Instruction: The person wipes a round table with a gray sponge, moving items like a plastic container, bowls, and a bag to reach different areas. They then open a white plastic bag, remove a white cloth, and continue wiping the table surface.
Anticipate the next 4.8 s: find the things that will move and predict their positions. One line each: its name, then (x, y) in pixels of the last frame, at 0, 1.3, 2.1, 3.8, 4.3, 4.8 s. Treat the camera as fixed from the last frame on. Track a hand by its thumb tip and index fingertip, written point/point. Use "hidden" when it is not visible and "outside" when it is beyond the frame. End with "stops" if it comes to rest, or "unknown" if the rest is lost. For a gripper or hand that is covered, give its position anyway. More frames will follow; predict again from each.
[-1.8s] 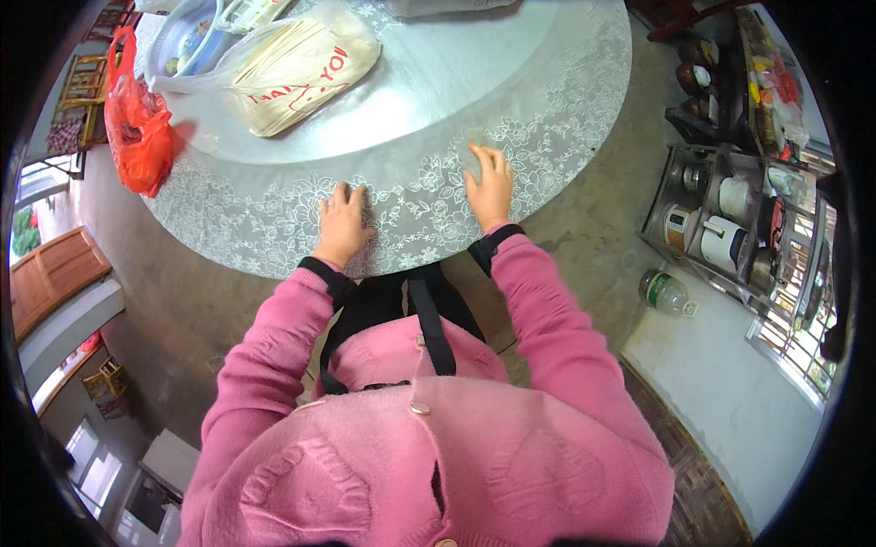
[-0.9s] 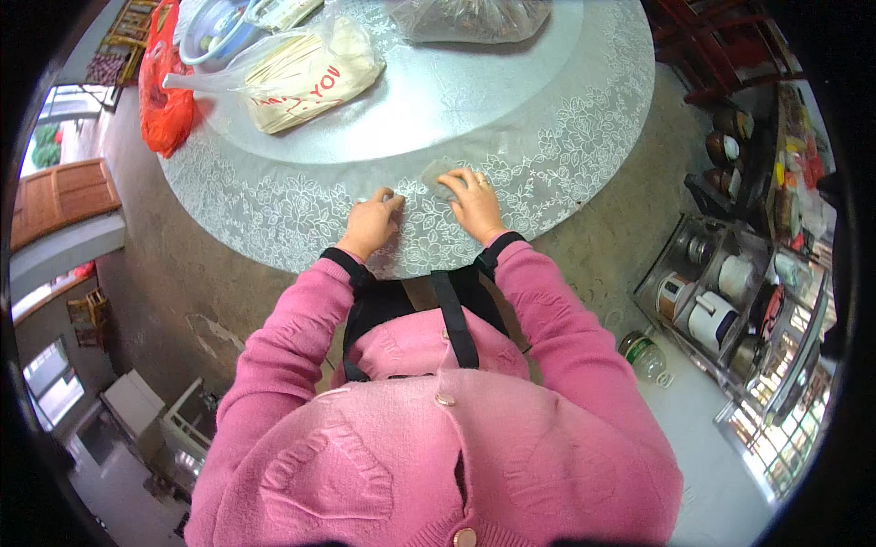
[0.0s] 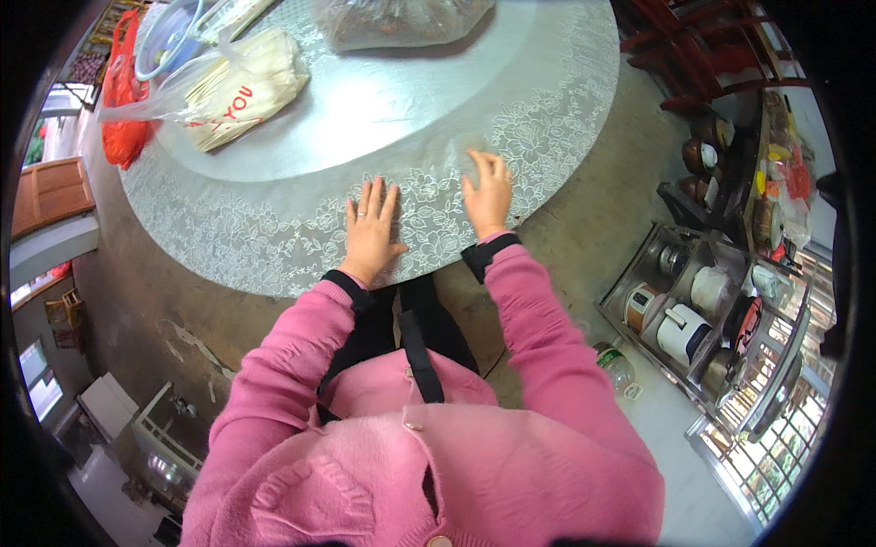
gray sponge: (468, 155) (563, 147) (427, 168) (472, 65) (505, 42) (492, 59)
left hand: (401, 250)/(394, 185) (405, 258)/(408, 194) (362, 190)/(373, 171) (382, 155)/(355, 119) (408, 168)/(387, 125) (401, 174)/(386, 128)
right hand: (465, 179)/(470, 153) (551, 156)/(569, 142) (432, 194)/(430, 166) (473, 86)/(468, 60) (510, 55)/(505, 32) (493, 79)/(488, 55)

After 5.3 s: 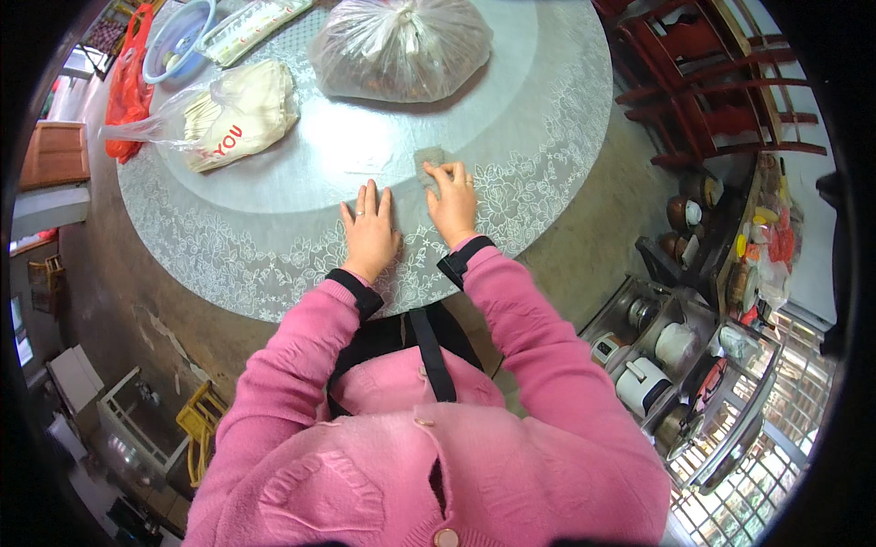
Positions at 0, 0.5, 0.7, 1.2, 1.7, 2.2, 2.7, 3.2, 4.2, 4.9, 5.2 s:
gray sponge: (431, 167) (419, 199) (424, 199) (466, 190) (516, 163) (519, 167) (518, 196) (522, 181) (579, 99) (522, 142) (524, 130)
left hand: (394, 234)/(385, 189) (405, 275)/(405, 215) (401, 277)/(403, 216) (392, 271)/(396, 218) (384, 258)/(386, 220) (479, 244)/(465, 187) (490, 247)/(490, 186) (485, 250)/(495, 187) (487, 236)/(488, 189) (512, 193)/(505, 150) (506, 192)/(500, 150)
right hand: (432, 192)/(427, 167) (423, 223)/(416, 200) (430, 225)/(420, 202) (473, 210)/(462, 191) (520, 180)/(510, 161) (519, 191)/(516, 166) (513, 218)/(511, 193) (532, 206)/(523, 183) (578, 117)/(579, 97) (541, 162)/(523, 145) (540, 149)/(525, 133)

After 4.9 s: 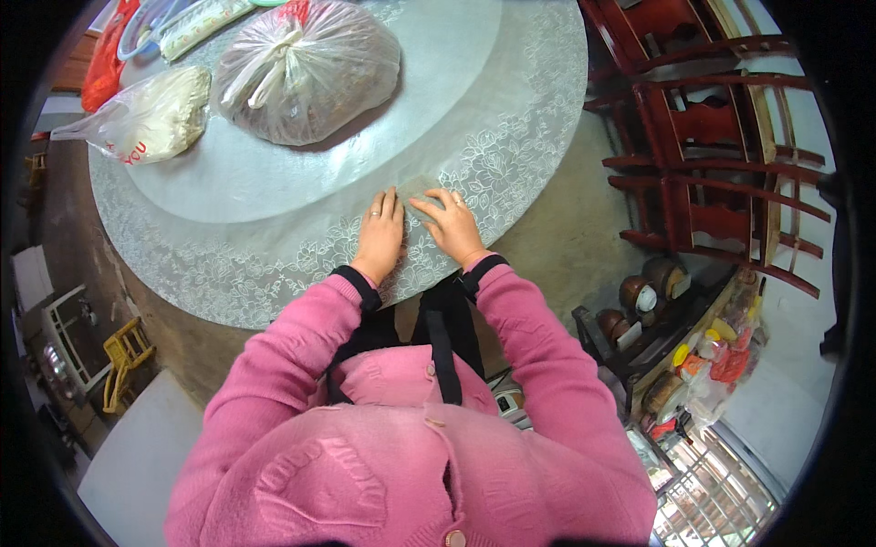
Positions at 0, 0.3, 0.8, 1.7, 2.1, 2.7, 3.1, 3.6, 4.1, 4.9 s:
gray sponge: (416, 196) (425, 183) (474, 133) (501, 109) (476, 148) (486, 129) (528, 79) (538, 61) (525, 107) (521, 75)
left hand: (396, 246)/(400, 199) (393, 242)/(396, 197) (387, 231)/(388, 201) (418, 231)/(407, 187) (460, 214)/(455, 159) (479, 222)/(458, 157) unknown
right hand: (433, 222)/(414, 200) (439, 207)/(421, 188) (483, 156)/(468, 135) (501, 133)/(496, 107) (485, 171)/(474, 148) (501, 151)/(488, 130) (534, 100)/(525, 78) (540, 82)/(535, 61) (529, 131)/(520, 108) (535, 95)/(523, 76)

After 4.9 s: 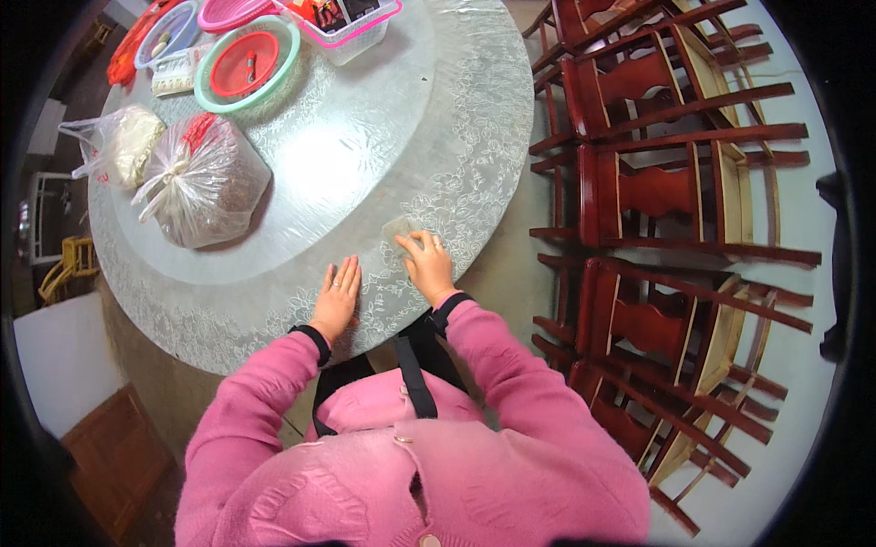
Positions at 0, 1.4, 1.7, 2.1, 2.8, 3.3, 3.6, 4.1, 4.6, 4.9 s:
gray sponge: (401, 237) (450, 178) (473, 153) (500, 149) (305, 207) (295, 204) (310, 161) (356, 115) (395, 70) (404, 56)
left hand: (350, 322)/(356, 266) (419, 278)/(412, 217) (419, 278)/(413, 217) (415, 264)/(416, 218) (320, 248)/(285, 225) (318, 256)/(288, 233) (317, 259)/(286, 236) (364, 209)/(328, 180) (373, 208)/(338, 175) (372, 208)/(338, 174)
right hand: (409, 261)/(399, 240) (452, 203)/(446, 180) (474, 173)/(472, 152) (494, 156)/(501, 136) (320, 227)/(303, 207) (309, 219)/(288, 206) (323, 178)/(304, 162) (367, 130)/(353, 111) (405, 81)/(393, 64) (411, 69)/(400, 54)

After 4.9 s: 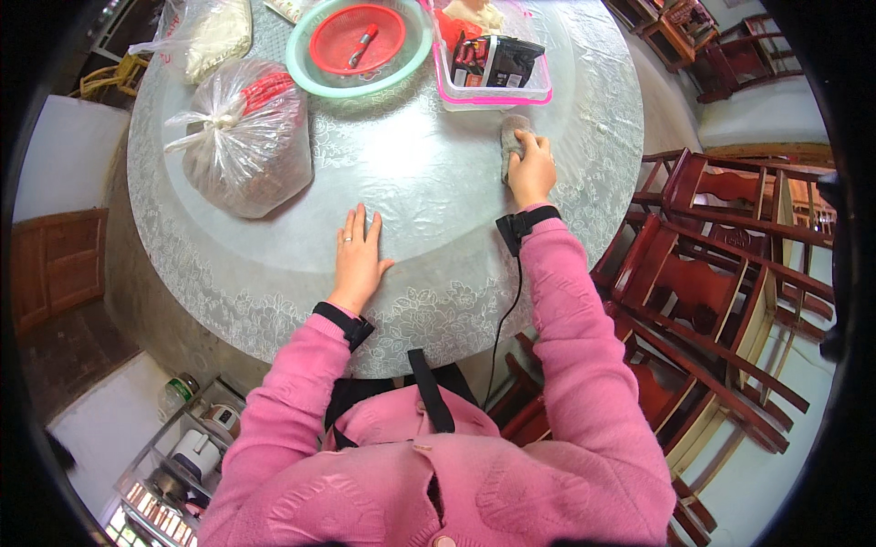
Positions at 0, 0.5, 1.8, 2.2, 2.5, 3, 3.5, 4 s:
gray sponge: (516, 138) (460, 148) (449, 152) (384, 128) (366, 127) (383, 124) (438, 136) (482, 182)
left hand: (387, 263)/(376, 214) (391, 261)/(380, 214) (439, 179)/(450, 147) (374, 156)/(384, 123) (363, 150)/(366, 118) (384, 143)/(381, 113) (439, 158)/(429, 126) (476, 205)/(483, 174)
right hand: (514, 155)/(514, 134) (464, 169)/(458, 145) (467, 187)/(466, 167) (467, 191)/(465, 172) (469, 193)/(466, 172) (468, 194)/(465, 170) (489, 207)/(482, 181) (493, 232)/(487, 204)

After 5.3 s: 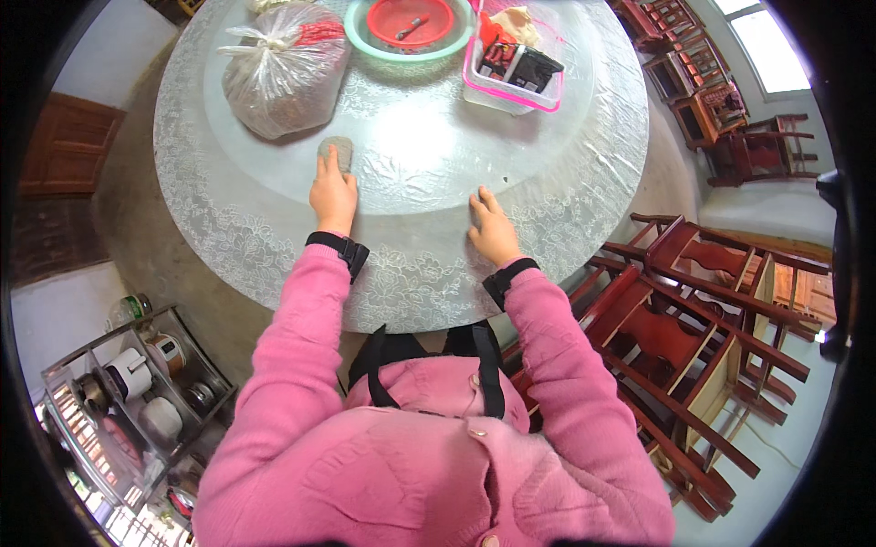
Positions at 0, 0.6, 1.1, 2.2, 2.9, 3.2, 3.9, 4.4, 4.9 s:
gray sponge: (335, 155) (430, 165) (513, 163) (488, 146) (550, 127) (545, 123) (545, 101) (559, 57) (556, 53)
left hand: (345, 174)/(330, 146) (438, 185)/(426, 154) (509, 186)/(515, 156) (499, 159)/(479, 133) (543, 140)/(539, 118) (540, 143)/(528, 123) (545, 135)/(532, 114) (548, 143)/(533, 117) (551, 145)/(538, 116)
right hand: (480, 228)/(475, 198) (510, 214)/(500, 184) (540, 191)/(531, 158) (553, 182)/(540, 162) (560, 139)/(560, 121) (548, 141)/(547, 117) (555, 111)/(546, 94) (569, 65)/(562, 48) (564, 66)/(558, 44)

